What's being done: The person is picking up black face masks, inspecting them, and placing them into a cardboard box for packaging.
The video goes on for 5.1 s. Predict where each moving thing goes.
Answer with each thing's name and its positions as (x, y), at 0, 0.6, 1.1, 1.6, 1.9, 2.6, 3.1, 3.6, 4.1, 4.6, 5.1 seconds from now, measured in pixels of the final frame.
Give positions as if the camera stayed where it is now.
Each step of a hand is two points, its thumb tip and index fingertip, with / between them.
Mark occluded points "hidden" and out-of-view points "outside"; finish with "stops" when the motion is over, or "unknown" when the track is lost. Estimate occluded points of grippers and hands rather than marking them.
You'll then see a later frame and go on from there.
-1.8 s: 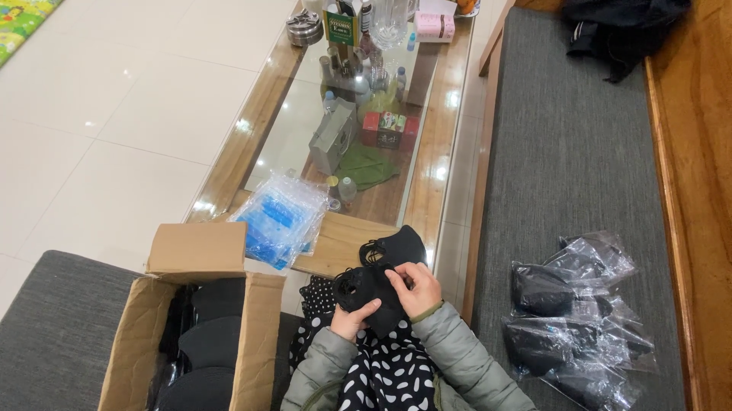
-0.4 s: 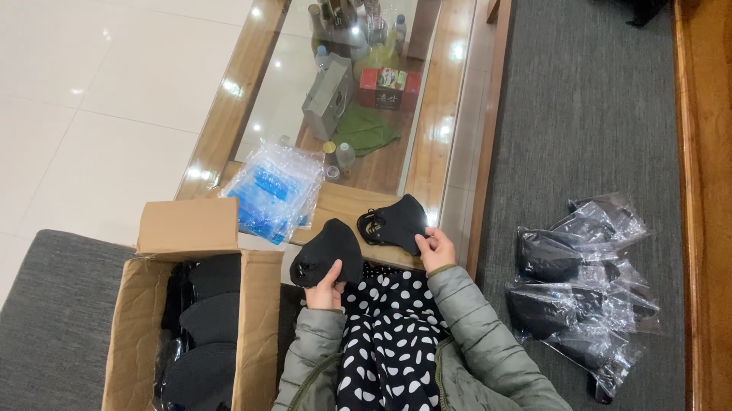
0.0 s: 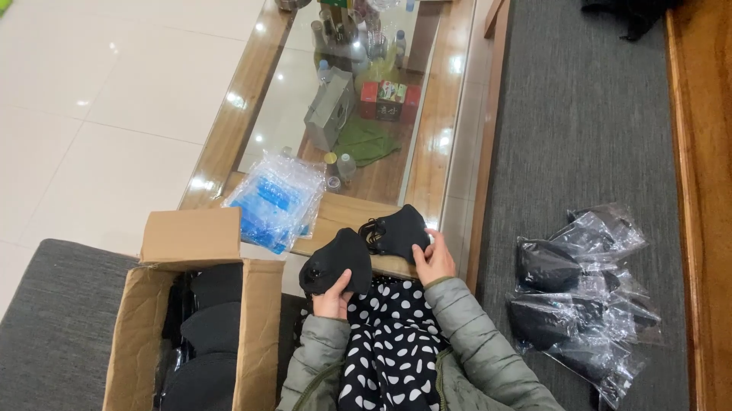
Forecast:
stack of black face masks: (339, 264) (349, 263) (364, 269) (370, 273) (372, 280) (370, 281) (360, 262) (341, 257) (332, 264) (341, 262) (351, 262)
black face mask: (339, 264) (348, 263) (363, 270) (369, 275) (371, 281) (368, 281) (348, 269) (356, 270) (397, 232) stops
black face mask: hidden hidden hidden hidden hidden hidden hidden hidden (332, 264) (341, 262) (351, 262)
left hand: (353, 269)/(329, 259) (359, 268)/(341, 257) (374, 272)/(353, 259) (385, 282)/(365, 262) (381, 289)/(375, 268) (381, 288)/(375, 271) (366, 276)/(358, 260) (357, 277)/(342, 266) (353, 270)/(326, 266) (360, 274)/(336, 265) (366, 271)/(345, 261)
right hand: (417, 247)/(427, 232) (411, 251)/(414, 233) (402, 245)/(398, 231) (385, 267)/(389, 232) (392, 257)/(395, 231) (382, 264)/(388, 257) (378, 275)/(376, 266) (387, 262)/(384, 256) (421, 246)/(422, 243) (413, 250)/(419, 235) (407, 247)/(410, 233)

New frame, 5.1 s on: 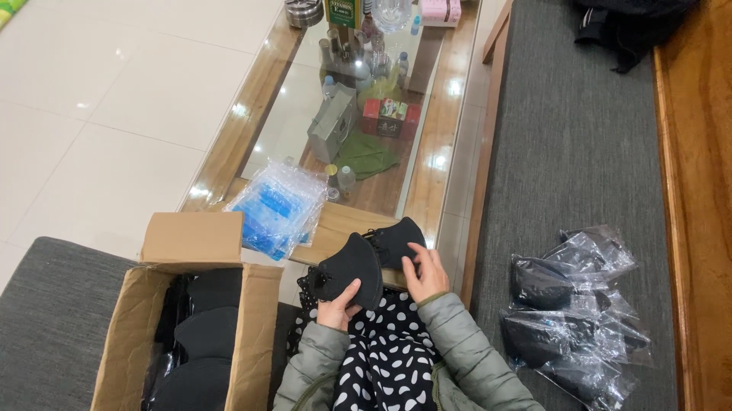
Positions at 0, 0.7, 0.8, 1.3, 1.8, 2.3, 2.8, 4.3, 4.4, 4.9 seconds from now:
stack of black face masks: (349, 272) (366, 285) (367, 288) (368, 293) (352, 273) (350, 269) (328, 272) (357, 291) (357, 292) (358, 301)
black face mask: (349, 272) (365, 285) (367, 288) (367, 291) (346, 273) (348, 276) (393, 244) (397, 246) stops
black face mask: hidden hidden hidden hidden hidden hidden (328, 272) (357, 291) (357, 292) (357, 304)
left hand: (363, 281)/(343, 271) (374, 298)/(367, 277) (377, 300)/(370, 280) (377, 301)/(371, 286) (363, 289)/(353, 273) (363, 289)/(353, 272) (347, 279)/(324, 273) (360, 301)/(354, 286) (360, 301)/(358, 289) (360, 310)/(353, 290)
right hand: (404, 259)/(409, 246) (387, 267)/(392, 241) (388, 266)/(390, 243) (385, 269)/(388, 264) (374, 285)/(374, 276) (381, 284)/(374, 277) (412, 263)/(411, 261) (412, 268)/(417, 250) (413, 269)/(417, 251) (369, 282)/(370, 264)

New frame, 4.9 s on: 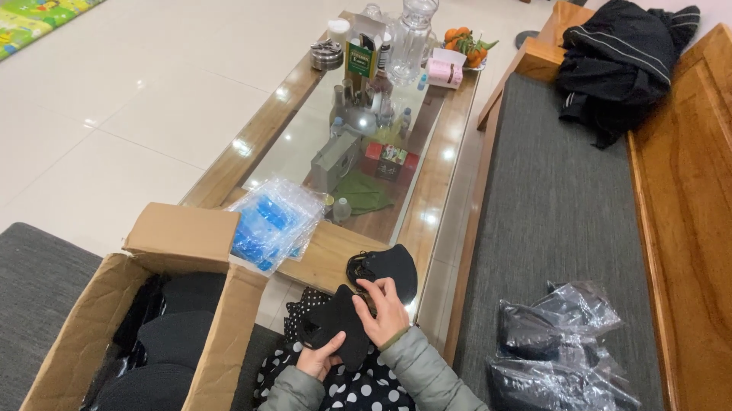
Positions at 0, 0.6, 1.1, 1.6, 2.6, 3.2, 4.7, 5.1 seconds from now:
stack of black face masks: (340, 325) (331, 304) (331, 304) (327, 302) (331, 302) (332, 301) (336, 316) (330, 304)
black face mask: (340, 325) (332, 300) (333, 301) (385, 268) stops
left hand: (342, 334)/(336, 315) (342, 313)/(339, 299) (345, 321)/(340, 304) (338, 317)/(328, 299) (335, 316)/(330, 299) (334, 314)/(330, 297) (345, 322)/(342, 309) (335, 314)/(333, 304)
right hand: (356, 297)/(360, 281) (351, 308)/(353, 302) (357, 310)/(354, 302) (399, 285)/(401, 286) (403, 283)/(408, 273) (405, 283)/(410, 272) (351, 295)/(355, 293) (346, 314)/(347, 306)

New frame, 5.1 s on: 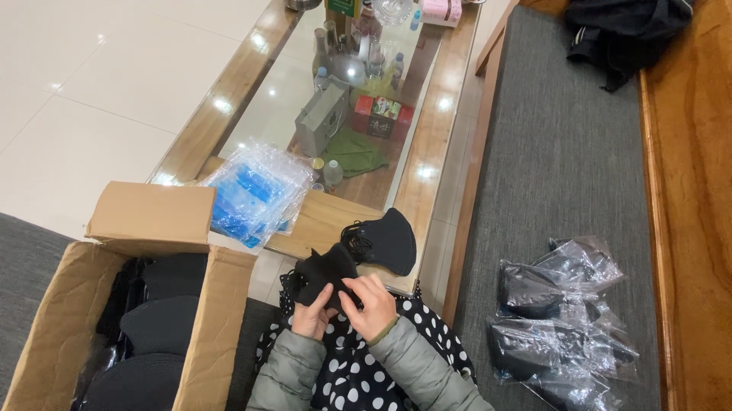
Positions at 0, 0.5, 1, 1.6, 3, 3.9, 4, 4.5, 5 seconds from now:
stack of black face masks: (325, 277) (325, 279) (318, 276) (322, 276) (334, 287) (331, 292) (331, 292) (322, 278) (319, 280)
black face mask: (325, 274) (330, 281) (382, 240) stops
black face mask: hidden hidden (318, 275) (322, 275) (335, 287) (332, 289) (331, 287) (324, 275) (337, 269)
right hand: (341, 291)/(343, 283) (360, 277)/(355, 272) (403, 252)/(409, 248) (402, 255)/(405, 242) (354, 272)/(354, 250) (345, 280)/(346, 274) (343, 282)/(344, 278) (344, 293)/(342, 283) (372, 272)/(371, 263)

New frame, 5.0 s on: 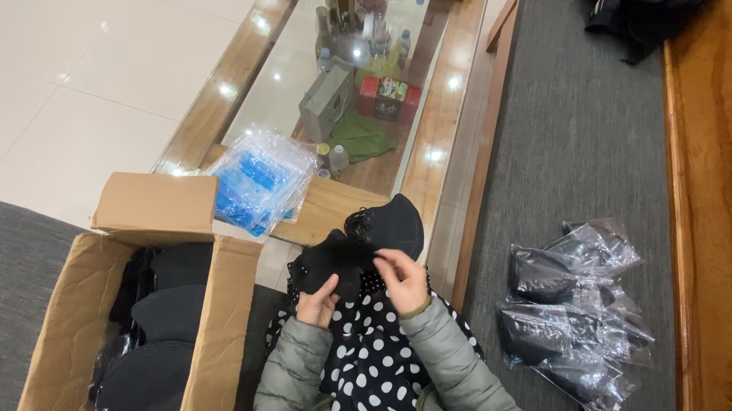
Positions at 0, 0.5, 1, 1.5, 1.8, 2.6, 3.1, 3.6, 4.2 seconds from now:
stack of black face masks: (325, 267) (322, 264) (325, 264) (327, 265) (327, 267) (331, 269) (336, 274) (336, 278) (323, 266)
black face mask: (341, 257) (388, 225) stops
black face mask: hidden (322, 264) (325, 264) (327, 265) (327, 267) (331, 269) (336, 274) (336, 276) (323, 265)
left hand: (338, 279)/(326, 263) (331, 276)/(320, 262) (332, 277)/(327, 259) (335, 277)/(327, 261) (332, 276)/(324, 257) (338, 277)/(330, 259) (345, 282)/(338, 262) (346, 283)/(341, 264) (334, 275)/(328, 261)
right hand: (377, 259)/(376, 250) (410, 244)/(417, 234) (410, 245)/(415, 230) (408, 246)/(406, 233) (408, 245)/(406, 232) (392, 249)/(389, 236) (350, 262)/(354, 239) (353, 260)/(353, 249) (345, 281)/(345, 273)

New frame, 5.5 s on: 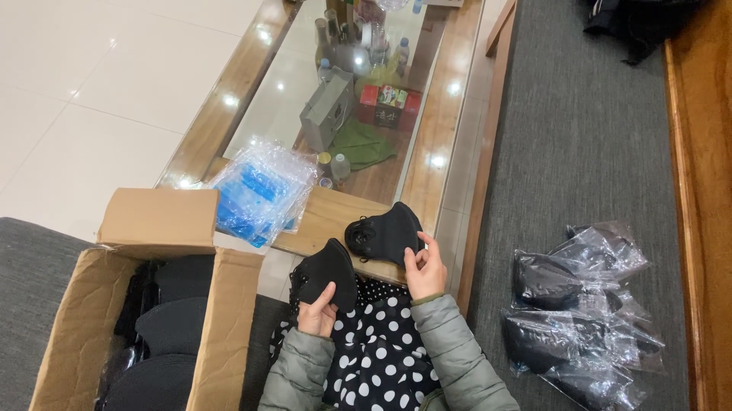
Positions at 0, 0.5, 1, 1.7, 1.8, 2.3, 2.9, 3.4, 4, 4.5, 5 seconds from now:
stack of black face masks: (326, 274) (327, 275) (330, 275) (336, 280) (337, 284) (337, 289) (331, 276) stops
black face mask: (326, 274) (327, 275) (330, 275) (336, 280) (337, 284) (336, 288) (330, 274) (337, 272) (388, 234) stops
left hand: (333, 287)/(324, 268) (333, 286)/(323, 267) (332, 285)/(323, 266) (341, 288)/(330, 267) (344, 289)/(336, 268) (347, 291)/(344, 274) (335, 285)/(327, 268) (341, 289)/(335, 271) (335, 282)/(325, 268) (334, 287)/(323, 266) (332, 285)/(319, 264)
right hand: (410, 250)/(417, 235) (408, 251)/(410, 238) (409, 250)/(409, 237) (365, 265)/(366, 248) (355, 270)/(359, 246) (350, 275)/(351, 264) (347, 292)/(346, 286) (370, 272)/(364, 266) (411, 251)/(418, 241) (410, 253)/(413, 236) (410, 252)/(411, 235)

